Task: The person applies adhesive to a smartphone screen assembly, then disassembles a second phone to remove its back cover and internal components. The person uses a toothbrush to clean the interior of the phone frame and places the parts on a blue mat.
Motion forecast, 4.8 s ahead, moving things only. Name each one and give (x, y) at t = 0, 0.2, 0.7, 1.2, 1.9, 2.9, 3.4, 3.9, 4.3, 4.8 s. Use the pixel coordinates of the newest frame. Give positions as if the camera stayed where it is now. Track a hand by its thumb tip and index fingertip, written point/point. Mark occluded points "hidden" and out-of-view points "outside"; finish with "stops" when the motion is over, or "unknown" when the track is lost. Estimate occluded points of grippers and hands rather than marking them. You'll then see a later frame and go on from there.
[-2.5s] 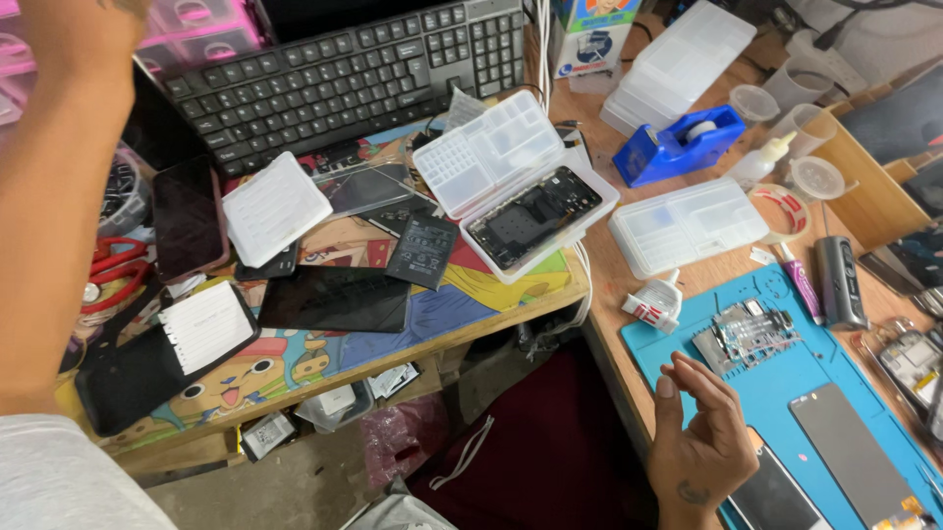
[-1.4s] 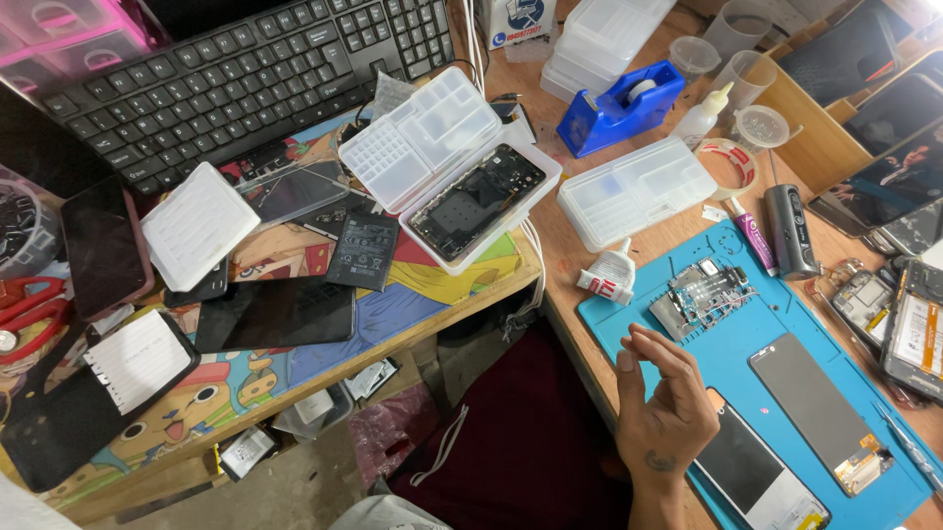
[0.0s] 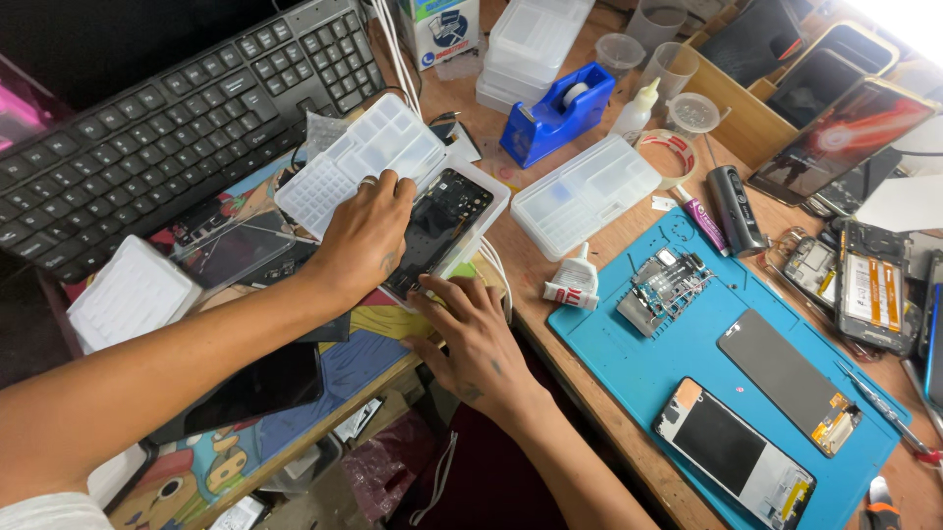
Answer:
black phone mid-frame with camera cover: (436, 231) (434, 231) (439, 213) (442, 234) (449, 235) (451, 228) (450, 234) (452, 220) stops
left hand: (394, 233)/(400, 202) (387, 230)/(400, 197) (452, 267)/(436, 257) (440, 289)/(421, 285) (429, 279)/(418, 274) (437, 276)/(426, 278) (441, 295)/(428, 289) (483, 240)/(452, 184) (477, 234)/(445, 179) (476, 231)/(442, 182)
right hand: (407, 344)/(410, 294) (407, 339)/(411, 293) (468, 275)/(452, 252) (467, 275)/(460, 259) (449, 255)/(467, 211) (464, 250)/(508, 183) (484, 239)/(495, 183) (486, 231)/(498, 186) (484, 227)/(494, 189) (488, 229)/(497, 195)

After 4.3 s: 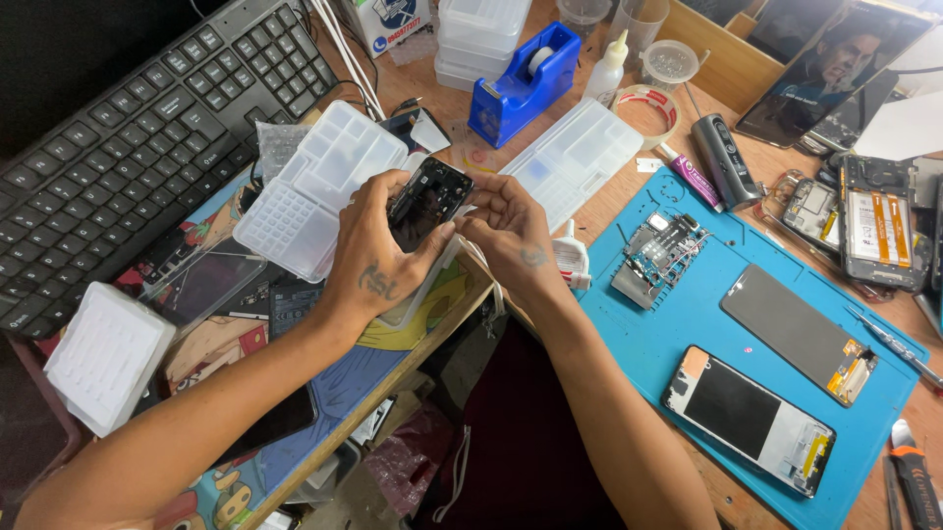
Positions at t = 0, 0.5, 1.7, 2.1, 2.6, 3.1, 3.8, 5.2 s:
black phone mid-frame with camera cover: (420, 216) (417, 215) (384, 215) (390, 207) (397, 201) (399, 203) (395, 207) (390, 216)
left hand: (449, 230)/(407, 177) (447, 227)/(405, 180) (402, 183)/(400, 189) (397, 169)/(395, 171) (398, 165)/(387, 164) (405, 168)/(387, 170) (434, 190)/(369, 165) (366, 253)/(353, 260)
right hand: (459, 220)/(464, 178) (462, 221)/(468, 184) (428, 230)/(441, 196) (393, 279)/(409, 219) (396, 272)/(406, 224) (413, 276)/(409, 223) (422, 255)/(410, 197) (389, 247)/(434, 156)

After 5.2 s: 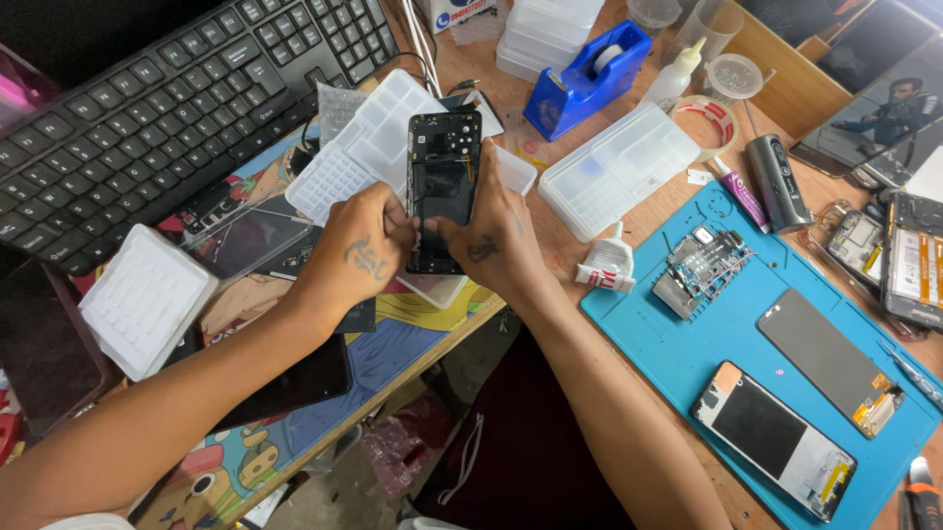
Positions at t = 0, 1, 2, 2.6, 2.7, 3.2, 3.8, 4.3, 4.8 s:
black phone mid-frame with camera cover: (442, 193) (447, 198) (452, 218) (463, 225) (463, 225) (477, 237) (474, 232) (454, 235) (464, 233)
black phone back cover: hidden hidden hidden hidden hidden hidden hidden (444, 262) (461, 253)
left hand: (412, 227)/(398, 232) (409, 230)/(399, 224) (409, 219)/(401, 218) (416, 223)/(407, 215) (426, 222)/(410, 217) (467, 256)/(434, 208) (463, 257)/(432, 223) (455, 193)/(447, 189) (445, 194)/(440, 190)
right hand: (435, 224)/(495, 138) (434, 234)/(501, 134) (487, 191)/(477, 171) (489, 199)/(482, 150) (493, 198)/(482, 152) (498, 201)/(488, 162) (497, 198)/(492, 167) (500, 197)/(491, 165) (502, 194)/(500, 169)

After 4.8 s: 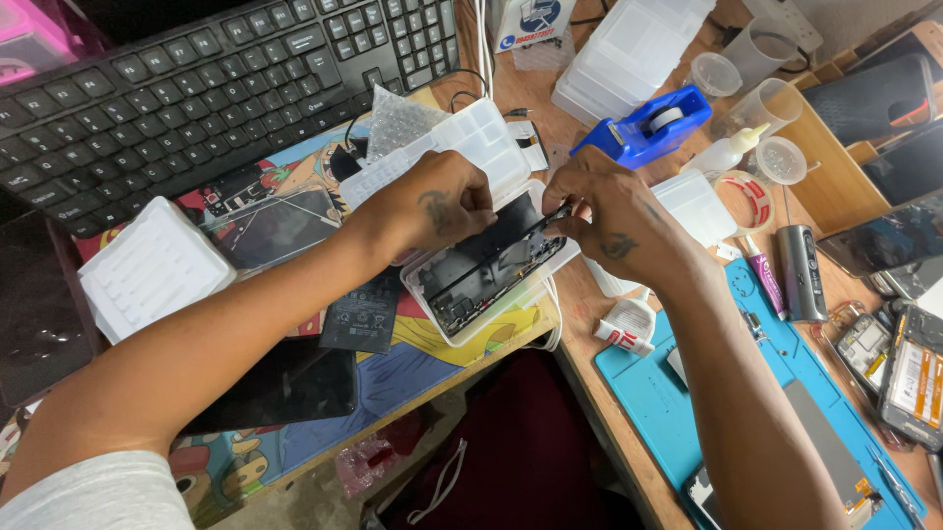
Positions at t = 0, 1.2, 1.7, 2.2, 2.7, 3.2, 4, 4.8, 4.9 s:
black phone mid-frame with camera cover: (498, 262) (522, 294) (530, 308) (534, 311) stops
black phone back cover: (489, 280) (503, 259) (506, 261) (507, 264) (509, 263) (499, 281) (486, 306) stops
left hand: (488, 219)/(481, 213) (502, 288)/(501, 278) (505, 288)/(495, 282) (503, 288)/(489, 284) (506, 285)/(490, 284) (545, 267)/(540, 261) (540, 249)/(529, 253) (532, 241)/(524, 245) (532, 244)/(524, 247)
right hand: (546, 233)/(551, 209) (602, 256)/(593, 243) (610, 273)/(607, 260) (612, 277)/(613, 267) (616, 279)/(617, 274) (615, 278)/(616, 278) (610, 283)/(605, 265) (626, 285)/(595, 275) (629, 287)/(598, 276)

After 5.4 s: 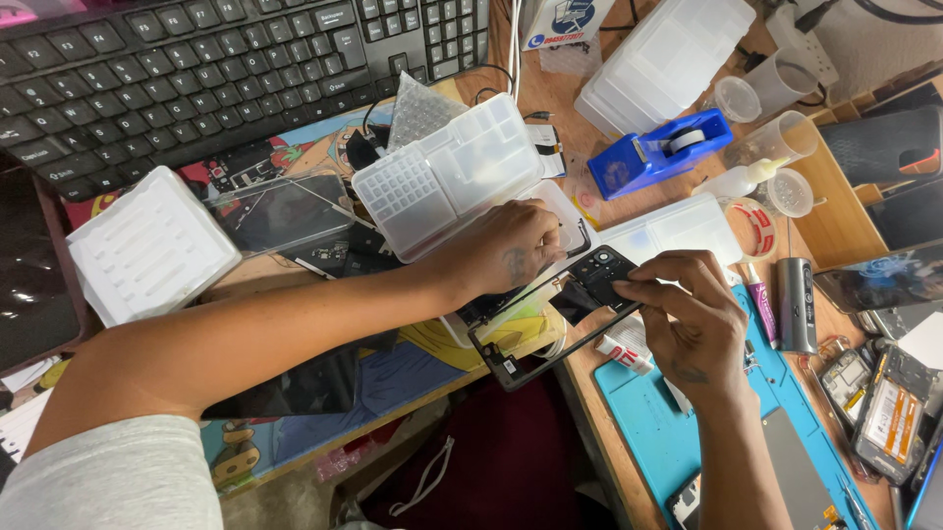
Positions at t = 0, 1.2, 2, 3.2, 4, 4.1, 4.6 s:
black phone mid-frame with camera cover: (556, 317) (602, 333) (667, 401) outside outside outside outside
black phone back cover: (498, 299) (516, 261) (511, 255) stops
left hand: (560, 254)/(541, 252) (492, 269)/(500, 273) (611, 346)/(615, 337) outside outside outside outside
right hand: (646, 301)/(621, 284) (694, 331)/(686, 334) (736, 408)/(742, 420) outside outside outside outside

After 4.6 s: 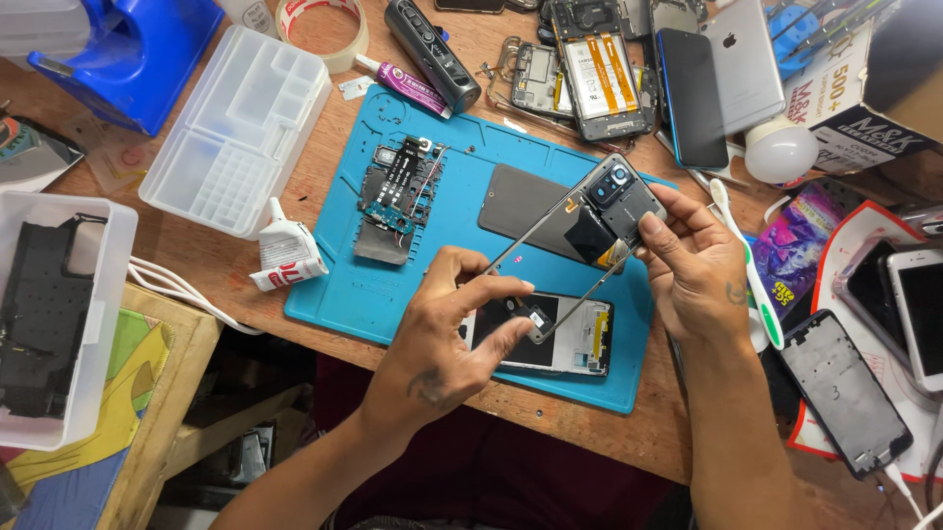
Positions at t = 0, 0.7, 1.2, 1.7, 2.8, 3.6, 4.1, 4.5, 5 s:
black phone mid-frame with camera cover: (567, 250) (577, 239) (588, 221) (580, 232) (572, 288) (572, 308) (579, 314) (575, 314) (591, 325)
left hand: (528, 326)/(526, 292) (503, 306)/(506, 297) outside outside (594, 219)/(607, 175) (602, 226)/(589, 217) (610, 256)/(590, 211) (610, 254)/(587, 218) (562, 229)/(594, 206)
right hand: (650, 221)/(651, 192) (659, 220)/(664, 192) (661, 215)/(666, 198) (651, 218)/(656, 189) (647, 245)/(648, 210) (633, 258)/(630, 223) (640, 255)/(635, 222) (637, 261)/(633, 227) (653, 255)/(640, 224)

